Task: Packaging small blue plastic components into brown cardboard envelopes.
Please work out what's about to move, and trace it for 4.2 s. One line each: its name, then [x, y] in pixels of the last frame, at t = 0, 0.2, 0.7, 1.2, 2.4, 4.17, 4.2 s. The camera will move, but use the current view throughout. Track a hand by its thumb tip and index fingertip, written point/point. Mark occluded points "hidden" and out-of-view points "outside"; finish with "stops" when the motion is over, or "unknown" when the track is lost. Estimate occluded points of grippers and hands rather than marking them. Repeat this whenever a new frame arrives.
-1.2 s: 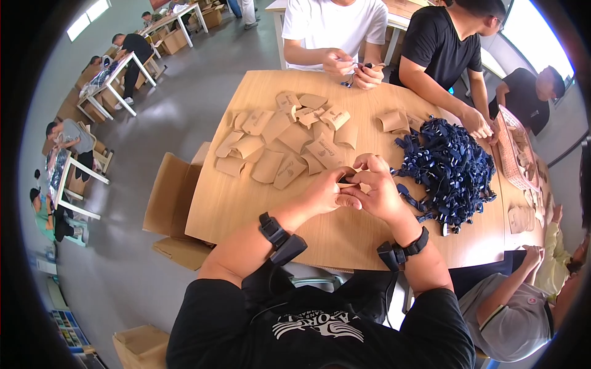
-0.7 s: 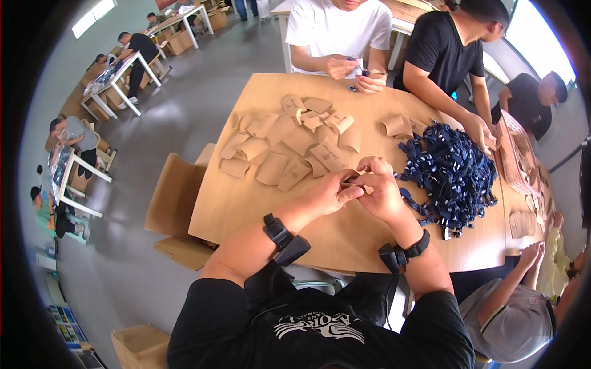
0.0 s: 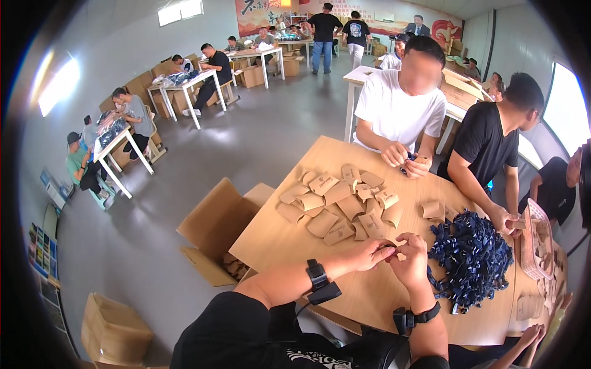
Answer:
brown cardboard envelope: [389, 249] [389, 249] [391, 248] [390, 254] [379, 258] stops
left hand: [395, 249]/[394, 253] [394, 249]/[394, 255] [388, 243]/[393, 252] [385, 253]/[396, 255] [379, 252]/[396, 254] stops
right hand: [390, 256]/[395, 254] [388, 258]/[392, 257] [391, 256]/[393, 250] [389, 263]/[394, 260] [414, 244]/[421, 244] [387, 258]/[389, 255] [386, 258]/[389, 254]

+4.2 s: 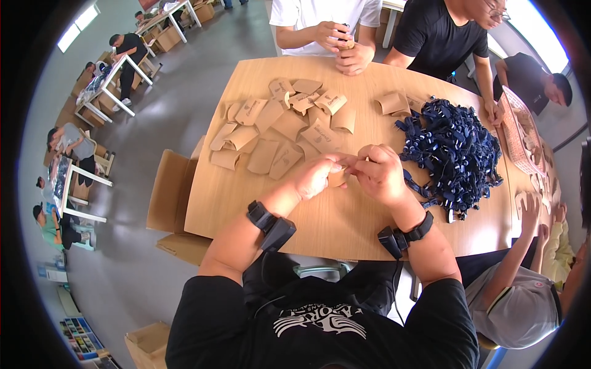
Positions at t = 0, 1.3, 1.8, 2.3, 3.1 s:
brown cardboard envelope: [338, 177] [343, 163] [310, 272] hidden hidden
left hand: [339, 166]/[357, 161] [347, 164]/[348, 150] [306, 295]/[318, 278] [311, 245]/[310, 243] [322, 277]/[329, 263]
right hand: [352, 173]/[353, 167] [343, 182]/[335, 159] [361, 170]/[353, 178] [375, 164]/[364, 177] [367, 161]/[369, 165]

